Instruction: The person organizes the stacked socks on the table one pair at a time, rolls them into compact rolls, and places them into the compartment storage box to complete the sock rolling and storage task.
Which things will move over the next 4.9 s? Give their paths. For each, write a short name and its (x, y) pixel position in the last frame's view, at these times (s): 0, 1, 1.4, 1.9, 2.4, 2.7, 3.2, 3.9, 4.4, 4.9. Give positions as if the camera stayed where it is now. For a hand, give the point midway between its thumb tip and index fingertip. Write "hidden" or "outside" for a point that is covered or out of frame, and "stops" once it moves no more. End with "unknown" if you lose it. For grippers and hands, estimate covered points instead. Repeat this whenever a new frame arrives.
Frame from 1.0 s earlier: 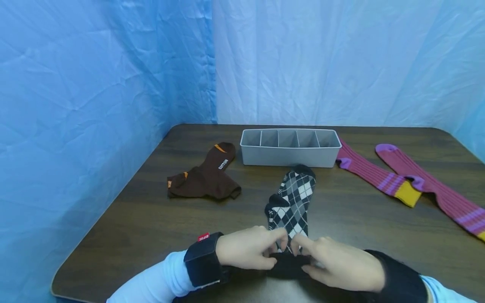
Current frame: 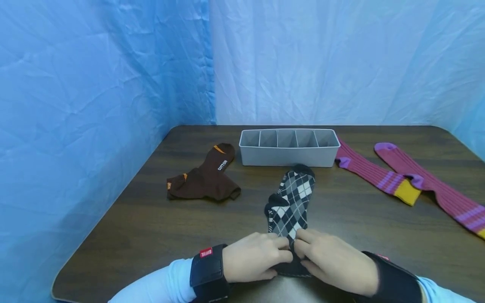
black and white striped sock: (293, 267) (289, 263) (290, 258) (290, 260) (291, 261) (289, 261) (288, 258) (289, 257) (292, 264) (291, 262)
black and gray argyle sock: (289, 210) (288, 212) (287, 210) (286, 211) (288, 217) (288, 217) (289, 214) (289, 213) (291, 221) (292, 219)
left hand: (281, 267) (278, 252) (281, 253) (277, 258) (278, 256) (277, 253) (279, 250) (281, 255) (278, 257) (281, 253)
right hand: (296, 261) (297, 261) (295, 253) (295, 265) (302, 265) (300, 264) (294, 255) (291, 250) (293, 270) (296, 264)

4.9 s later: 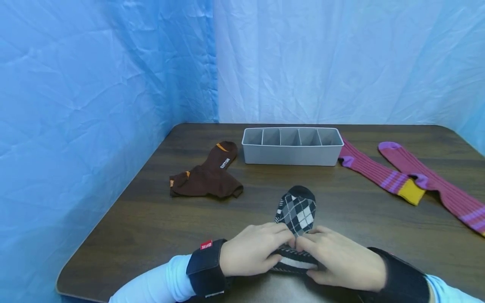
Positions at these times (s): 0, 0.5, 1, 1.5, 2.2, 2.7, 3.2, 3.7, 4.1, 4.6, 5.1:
black and white striped sock: (295, 261) (298, 258) (294, 250) (295, 258) (298, 257) (298, 251) (295, 256) (299, 252) (298, 247) (299, 260) (299, 250)
black and gray argyle sock: (296, 218) (295, 219) (295, 215) (295, 224) (297, 220) (296, 221) (294, 226) (295, 220) (295, 221) (293, 228) hidden
left hand: (285, 252) (285, 257) (283, 245) (288, 253) (290, 259) (286, 250) (284, 250) (291, 254) (288, 244) (286, 249) (293, 241)
right hand: (300, 263) (300, 258) (297, 245) (298, 259) (301, 253) (300, 247) (301, 256) (300, 250) (299, 241) (300, 259) (300, 254)

